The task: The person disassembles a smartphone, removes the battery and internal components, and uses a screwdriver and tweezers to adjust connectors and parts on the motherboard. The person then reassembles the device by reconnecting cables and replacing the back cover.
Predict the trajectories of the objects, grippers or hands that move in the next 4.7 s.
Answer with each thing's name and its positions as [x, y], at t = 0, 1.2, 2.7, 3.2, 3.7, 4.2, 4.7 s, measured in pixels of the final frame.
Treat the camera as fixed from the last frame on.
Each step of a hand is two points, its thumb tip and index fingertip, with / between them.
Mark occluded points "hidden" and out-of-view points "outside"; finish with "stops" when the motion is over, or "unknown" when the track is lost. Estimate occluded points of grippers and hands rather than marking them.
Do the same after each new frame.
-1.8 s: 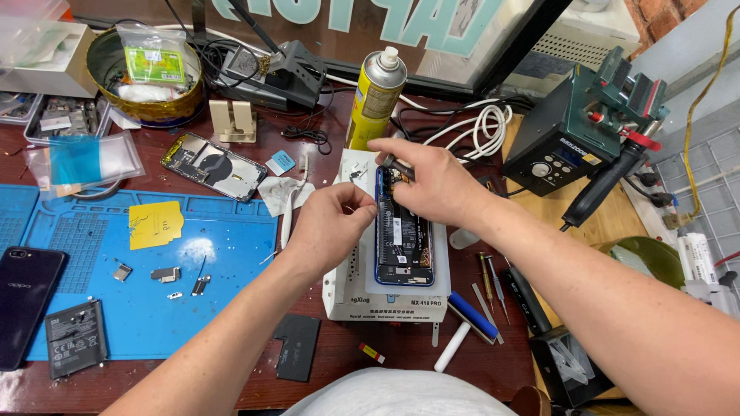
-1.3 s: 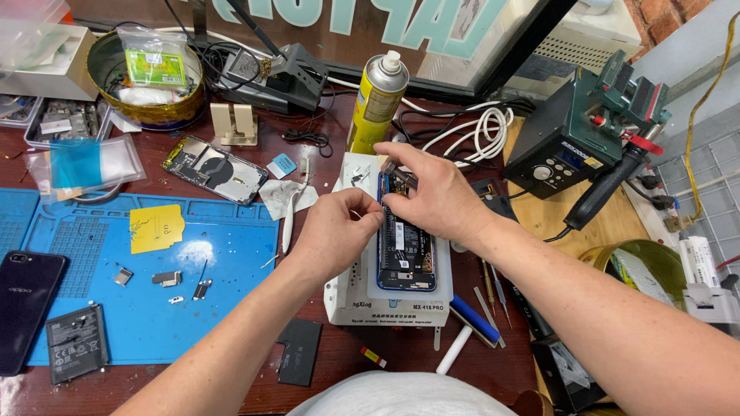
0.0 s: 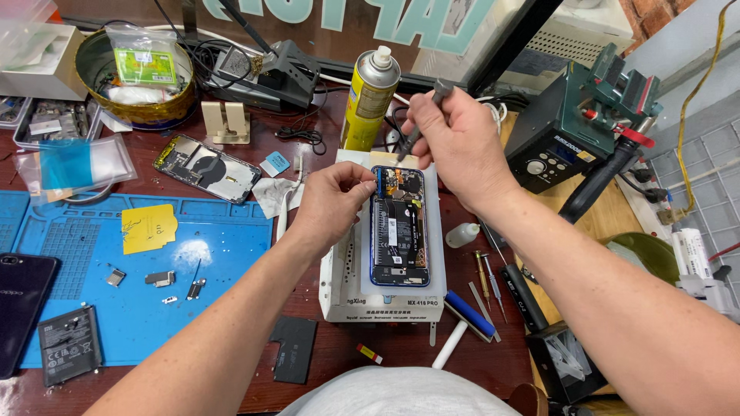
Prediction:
dark gray precision screwdriver: [423, 119] [410, 136] [396, 139] [398, 144] [391, 142] [385, 151] [392, 143]
left hand: [374, 186]/[377, 186] [373, 186]/[374, 184] [373, 194]/[373, 180] [371, 195]/[357, 173] [379, 198]/[364, 185] [374, 205]/[368, 184] [375, 205]/[367, 183]
right hand: [416, 104]/[413, 111] [402, 126]/[401, 97] [386, 145]/[377, 117] [388, 146]/[385, 121] [387, 144]/[377, 121] [383, 150]/[375, 136] [387, 154]/[376, 137]

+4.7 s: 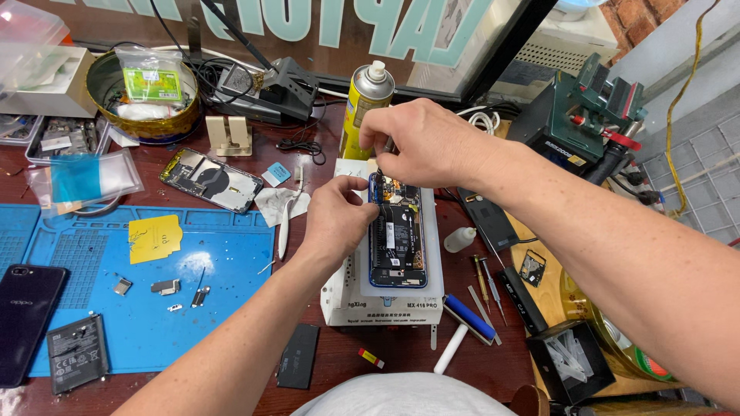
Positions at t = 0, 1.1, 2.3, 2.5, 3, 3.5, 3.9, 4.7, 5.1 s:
dark gray precision screwdriver: [386, 148] [383, 151] [447, 203] [443, 229] [443, 229] hidden hidden hidden hidden
left hand: [373, 209]/[366, 189] [374, 211]/[366, 190] [379, 184]/[366, 194] [377, 184]/[366, 190] [373, 180]/[366, 185] [372, 200]/[357, 189] [374, 195]/[360, 193] [374, 197]/[363, 196] [374, 197]/[363, 174]
right hand: [383, 158]/[371, 142] [379, 164]/[380, 143] [441, 186]/[424, 169] [436, 213]/[410, 188] [424, 235]/[392, 196] [420, 167]/[401, 161] [384, 193]/[374, 175] [383, 181]/[389, 176] [391, 189]/[391, 180]

